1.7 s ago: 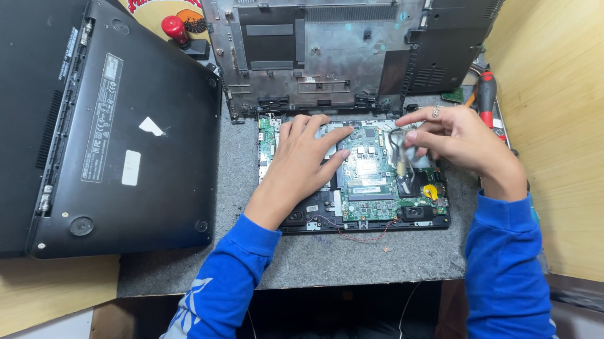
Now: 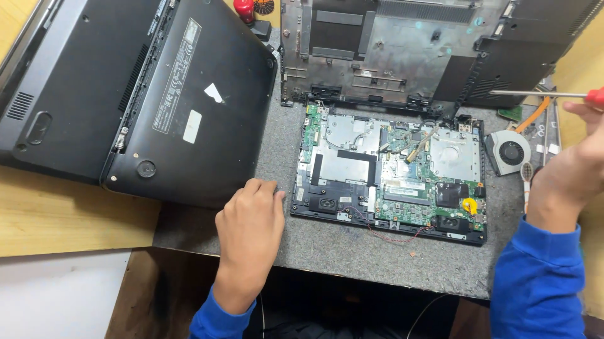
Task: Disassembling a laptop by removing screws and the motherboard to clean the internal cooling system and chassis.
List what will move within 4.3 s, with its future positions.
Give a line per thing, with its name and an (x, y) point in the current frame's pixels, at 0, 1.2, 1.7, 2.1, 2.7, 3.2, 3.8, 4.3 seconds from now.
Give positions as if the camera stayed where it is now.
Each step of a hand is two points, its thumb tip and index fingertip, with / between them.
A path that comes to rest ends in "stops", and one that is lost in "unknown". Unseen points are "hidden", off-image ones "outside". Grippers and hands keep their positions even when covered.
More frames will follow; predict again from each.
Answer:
large red and black screwdriver: (590, 97) (512, 115) (505, 121) (500, 124) (499, 126) (502, 122) (486, 130) (481, 133)
tiny screw: hidden (396, 134) (393, 136) (389, 139) (385, 136) (387, 140) (387, 168) (388, 169)
left hand: (277, 194)/(273, 193) (389, 129)/(393, 150) (385, 127)/(390, 148) (386, 127)/(388, 148) (381, 129)/(385, 148) (380, 129)/(392, 141) (384, 162)/(385, 153) (382, 163)/(385, 157)
right hand: (602, 118)/(581, 103) (506, 114)/(532, 103) (503, 117)/(532, 106) (495, 119)/(527, 109) (489, 122)/(526, 113) (497, 118)/(527, 106) (469, 131)/(503, 110) (463, 134)/(495, 115)

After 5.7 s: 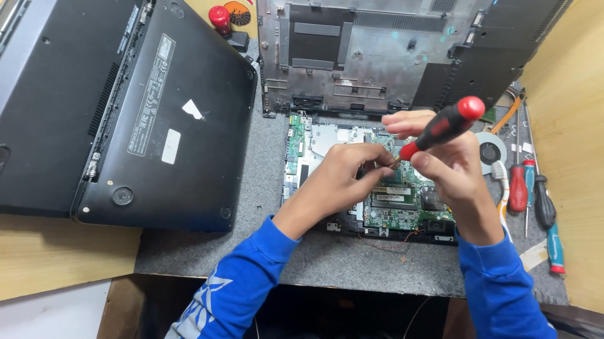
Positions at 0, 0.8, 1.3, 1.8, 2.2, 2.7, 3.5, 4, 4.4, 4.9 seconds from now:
large red and black screwdriver: (432, 135) (424, 136) (436, 135) (423, 125) (428, 147) (425, 140) (463, 123) stops
left hand: (389, 171)/(392, 168) (395, 170)/(398, 163) (395, 169)/(401, 165) (393, 166)/(396, 164) (399, 176)/(392, 173) (395, 170)/(398, 171) (257, 234)/(248, 214) (258, 215)/(259, 206) (261, 206)/(261, 210) (267, 191)/(262, 190)
right hand: (409, 158)/(397, 137) (403, 164)/(403, 129) (416, 159)/(409, 125) (419, 155)/(410, 128) (399, 168)/(406, 149) (397, 164)/(408, 142) (443, 123)/(453, 115) stops

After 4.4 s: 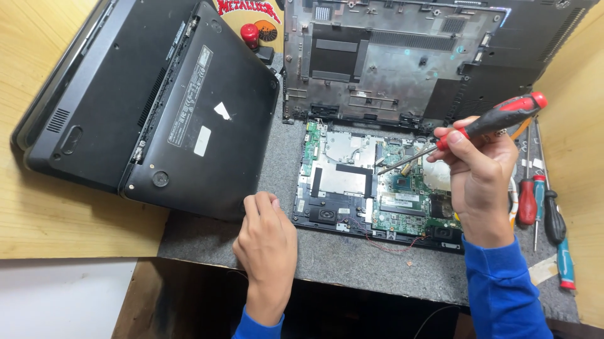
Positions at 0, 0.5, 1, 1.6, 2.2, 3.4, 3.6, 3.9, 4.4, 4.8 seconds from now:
large red and black screwdriver: (462, 135) (462, 135) (468, 130) (463, 127) (461, 129) (455, 148) (456, 148) (462, 144) stops
left hand: (273, 203)/(273, 206) (279, 189)/(275, 188) (345, 137)/(334, 153) (356, 138)/(359, 155) (360, 140)/(361, 152) (358, 134)/(359, 153) (357, 133)/(358, 153) (361, 137)/(360, 158) stops
right hand: (449, 134)/(456, 126) (447, 136)/(453, 128) (472, 124)/(469, 119) (466, 124)/(466, 117) (461, 128)/(464, 120) (442, 145)/(452, 140) (444, 145)/(455, 139) (454, 142)/(463, 134) stops

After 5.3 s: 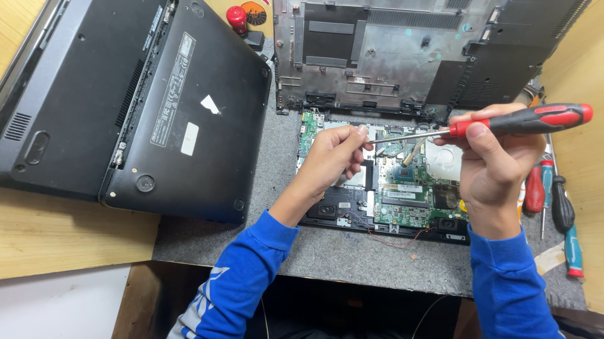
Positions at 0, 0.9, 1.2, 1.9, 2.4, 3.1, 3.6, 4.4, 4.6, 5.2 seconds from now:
large red and black screwdriver: (479, 128) (496, 120) (468, 122) (495, 119) (508, 118) (518, 117) stops
tiny screw: (366, 142) (398, 162) (381, 160) (394, 157) (400, 152) (411, 148) stops
left hand: (365, 128)/(367, 151) (363, 160)/(372, 160) (364, 162)/(372, 163) (378, 170)/(375, 166) (370, 166)/(379, 175) (373, 180)/(379, 177) (375, 185)/(378, 184) (368, 219)/(379, 203) (365, 219)/(379, 205) (368, 219)/(382, 209)
right hand: (471, 124)/(478, 116) (488, 111)/(488, 116) (453, 116)/(454, 121) (483, 111)/(481, 117) (500, 108)/(497, 113) (509, 107)/(506, 114) stops

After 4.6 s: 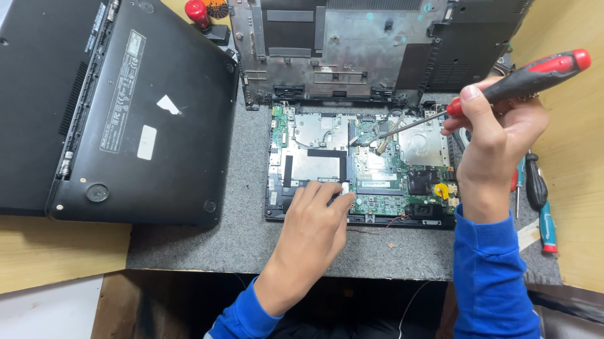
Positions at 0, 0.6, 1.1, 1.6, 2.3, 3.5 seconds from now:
tiny screw: (377, 137) (378, 139) (378, 138) (376, 139) (378, 139) (402, 166)
left hand: (338, 212)/(351, 197) (340, 212)/(353, 201) (339, 215)/(353, 202) (352, 213)/(351, 211) (346, 217)/(354, 206) (342, 216)/(344, 207)
right hand: (468, 88)/(467, 96) (467, 91)/(463, 99) (467, 90)/(466, 97) (464, 90)/(464, 97) (465, 91)/(465, 97) (457, 109)/(455, 110)

